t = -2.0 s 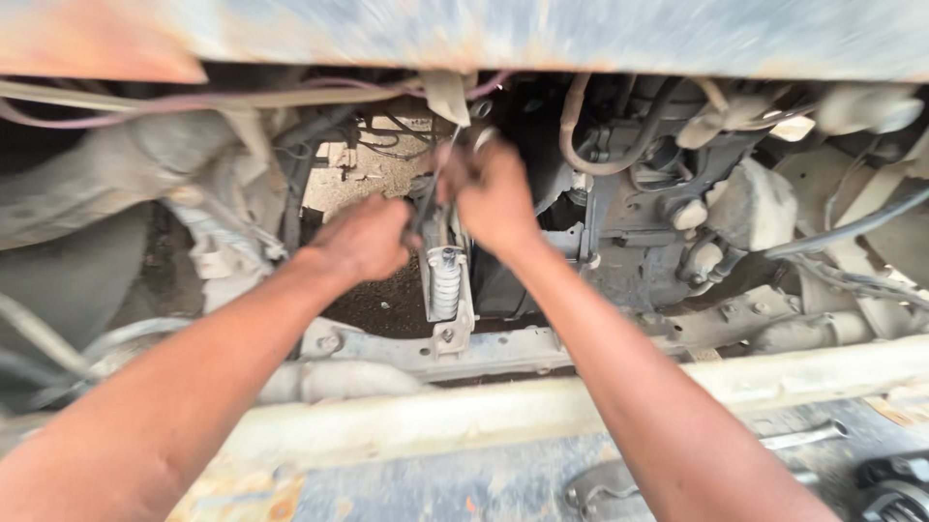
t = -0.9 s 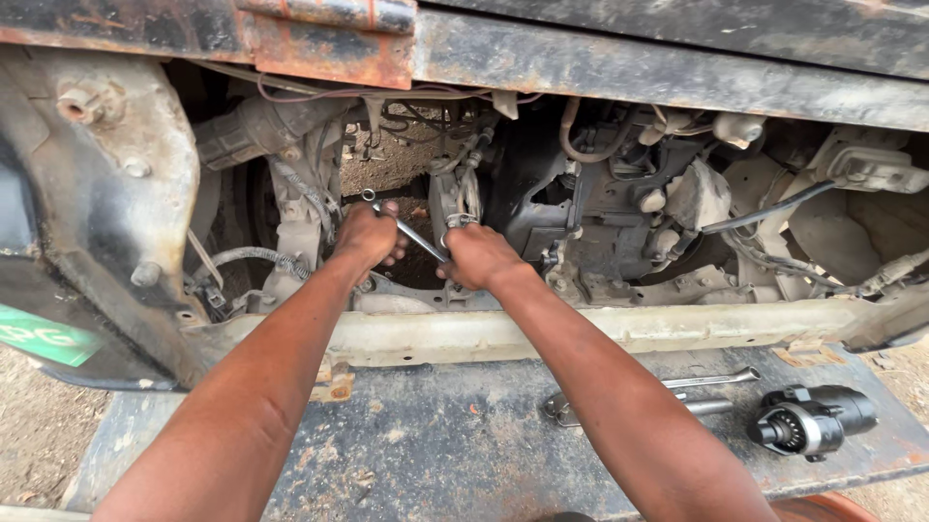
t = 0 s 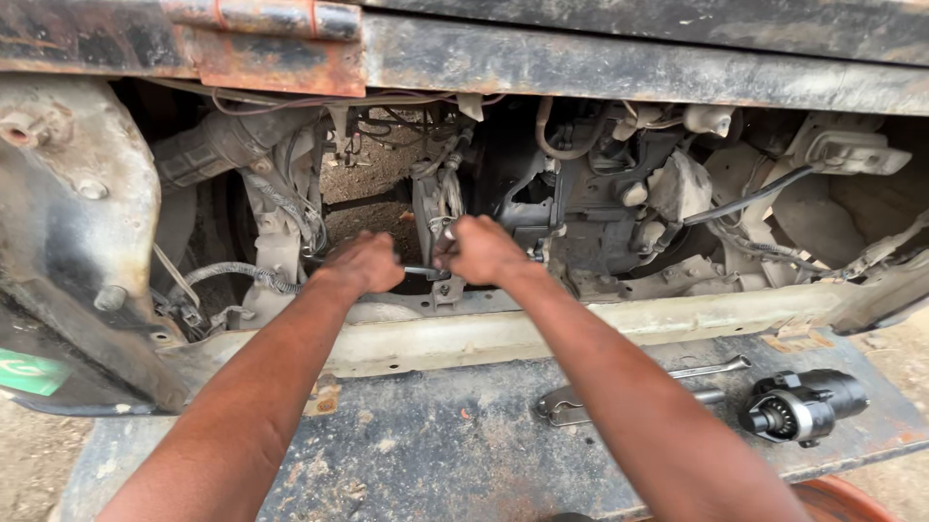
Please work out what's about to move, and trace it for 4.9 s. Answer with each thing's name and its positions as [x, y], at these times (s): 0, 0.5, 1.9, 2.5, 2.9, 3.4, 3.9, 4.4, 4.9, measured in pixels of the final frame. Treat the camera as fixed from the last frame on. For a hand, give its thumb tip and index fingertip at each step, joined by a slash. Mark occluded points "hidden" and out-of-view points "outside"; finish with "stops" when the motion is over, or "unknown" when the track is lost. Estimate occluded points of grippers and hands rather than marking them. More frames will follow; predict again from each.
silver offset ring wrench: [377, 265] [372, 275] [394, 244] [379, 268] [379, 269] [379, 269] [380, 252] [367, 248] [364, 252]
left hand: [391, 275]/[383, 262] [387, 279]/[383, 258] [419, 272]/[415, 261] [425, 274]/[417, 248] [419, 278]/[414, 270] [423, 285]/[416, 275] [413, 272]/[410, 256] [392, 269]/[393, 246] [394, 272]/[395, 248]
right hand: [444, 266]/[442, 262] [469, 272]/[464, 263] [472, 276]/[465, 268] [472, 275]/[464, 266] [474, 276]/[466, 266] [469, 275]/[465, 266] [467, 275]/[463, 268] [452, 289]/[458, 284] [442, 288]/[461, 289]

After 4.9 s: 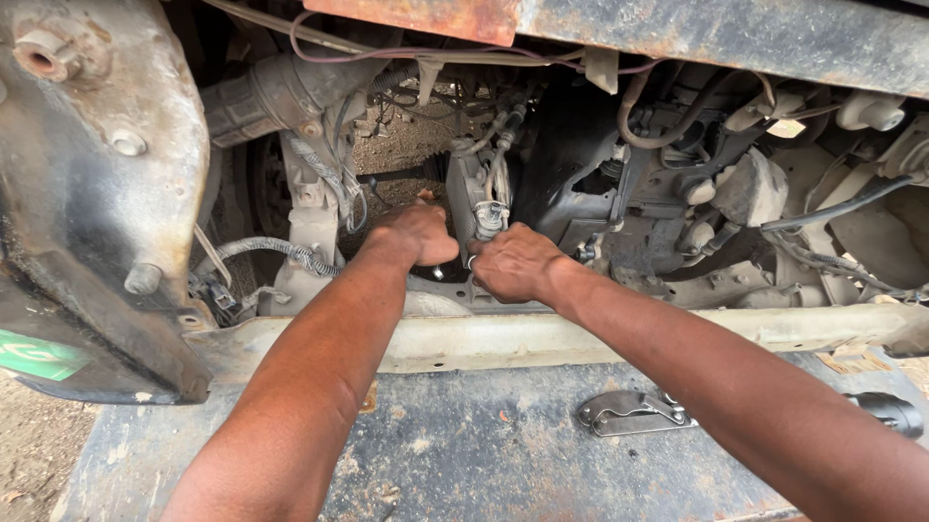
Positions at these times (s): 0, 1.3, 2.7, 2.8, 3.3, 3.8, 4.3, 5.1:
left hand: [435, 252]/[434, 224] [435, 251]/[425, 232] [436, 254]/[427, 243] stops

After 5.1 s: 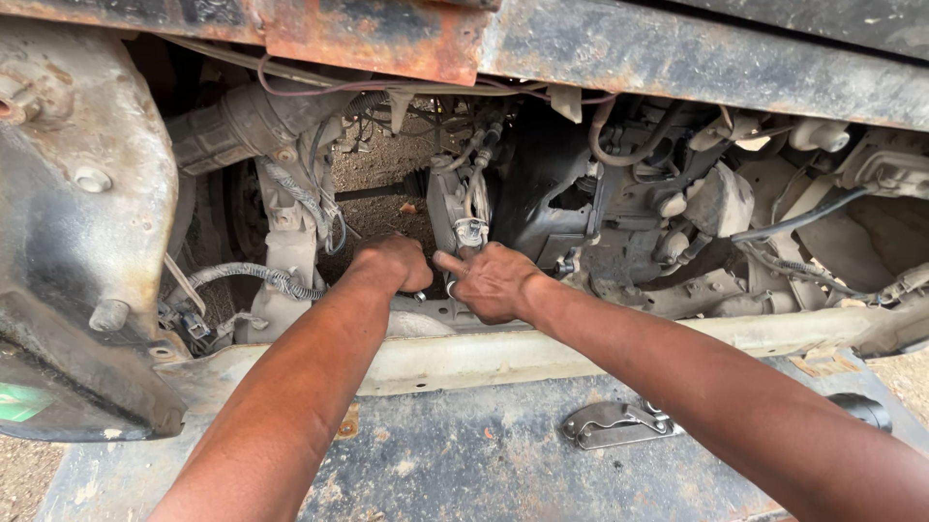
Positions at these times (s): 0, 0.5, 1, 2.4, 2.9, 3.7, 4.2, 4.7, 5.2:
silver offset ring wrench: [380, 255] [384, 245] [382, 245] [387, 241] [392, 247] [392, 282] [413, 256] [401, 270] [395, 272]
left hand: [414, 279]/[405, 267] [417, 264]/[409, 260] [413, 272]/[409, 268] [421, 277]/[417, 264] [424, 275]/[424, 261] [466, 286]/[445, 281] [450, 285]/[439, 284] [462, 279]/[437, 267] [446, 291]/[438, 271]
right hand: [481, 291]/[484, 295] [480, 297]/[485, 300] [482, 294]/[493, 300] [472, 292]/[479, 295] [480, 288]/[488, 292] [541, 270]/[539, 262] stops

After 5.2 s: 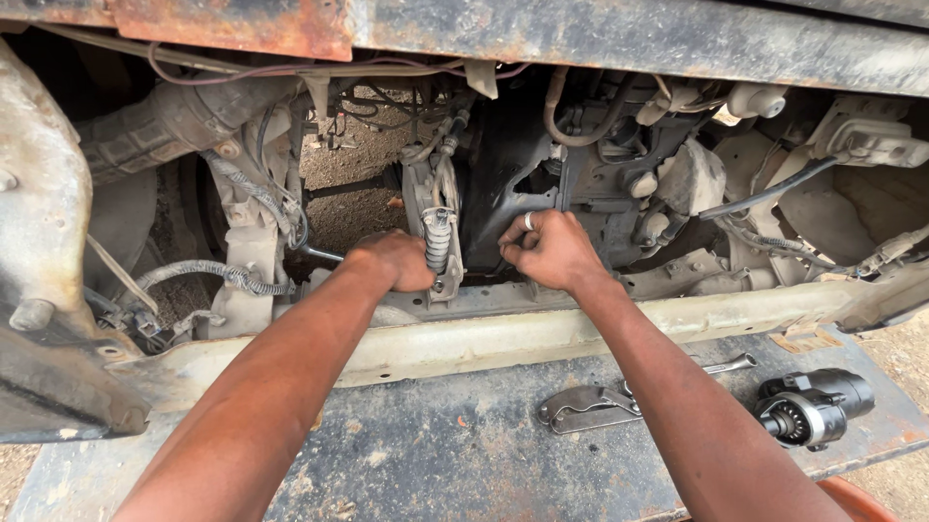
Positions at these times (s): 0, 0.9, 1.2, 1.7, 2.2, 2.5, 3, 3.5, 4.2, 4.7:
left hand: [417, 282]/[411, 263] [422, 272]/[412, 250] [418, 281]/[406, 284] [426, 288]/[414, 280] [418, 284]/[419, 283] [411, 274]/[417, 268] [414, 273]/[410, 264] [412, 283]/[405, 292] [405, 289]/[410, 281] [398, 286]/[409, 279]
right hand: [509, 254]/[507, 246] [509, 255]/[508, 247] [510, 254]/[509, 247] [512, 257]/[509, 250] [509, 266]/[506, 257] stops

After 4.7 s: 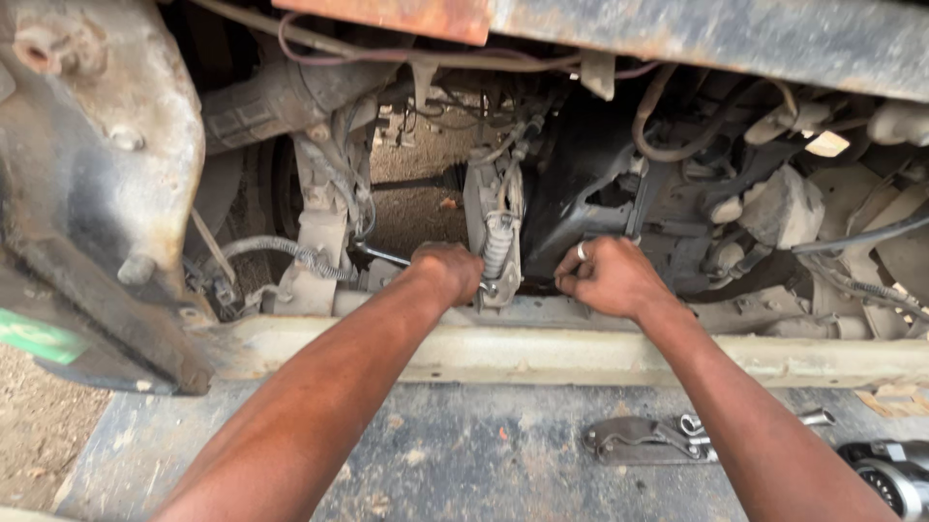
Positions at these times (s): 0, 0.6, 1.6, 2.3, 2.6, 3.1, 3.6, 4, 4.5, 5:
silver offset ring wrench: [418, 267] [429, 259] [421, 281] [420, 280] [419, 279] [418, 276] [423, 272] [424, 273] [437, 271] [428, 270]
left hand: [452, 286]/[462, 280] [455, 280]/[465, 278] [471, 279]/[470, 272] [459, 292]/[467, 278] [458, 293]/[466, 281] [451, 291]/[465, 278] [454, 294]/[451, 287] [458, 286]/[456, 274] [455, 283]/[450, 272] [470, 293]/[464, 268]

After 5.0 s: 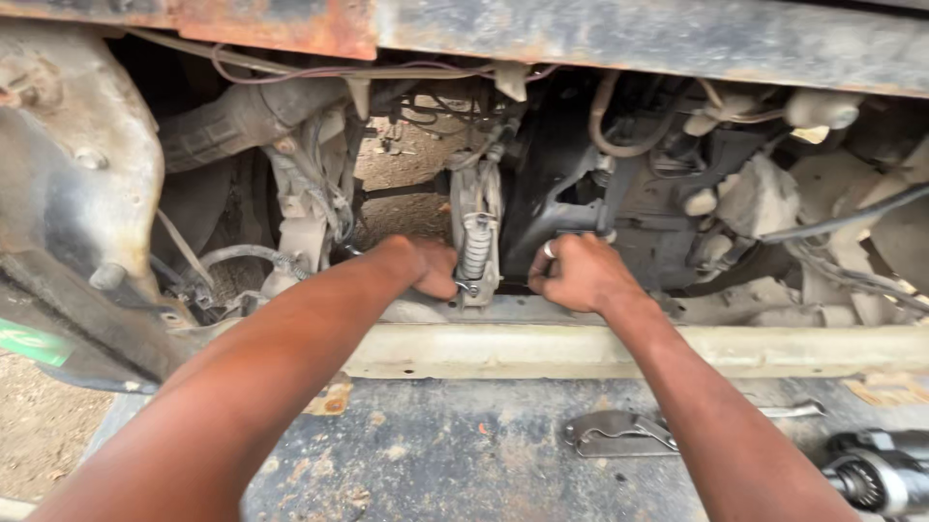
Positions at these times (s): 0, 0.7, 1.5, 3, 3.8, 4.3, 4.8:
silver offset ring wrench: [406, 270] [524, 276] [604, 395] hidden hidden hidden hidden
black and silver starter motor: [881, 470] [881, 470] [881, 470] [833, 441] [836, 432] [869, 348] [838, 283]
left hand: [446, 291]/[443, 267] [553, 300]/[562, 290] [626, 433]/[621, 417] [651, 400]/[654, 377] [739, 427]/[739, 400] [846, 483]/[789, 376] [870, 355]/[786, 329]
right hand: [538, 283]/[536, 274] [601, 293]/[602, 281] [708, 447]/[692, 409] [896, 434]/[890, 453] [920, 435]/[889, 440] outside outside

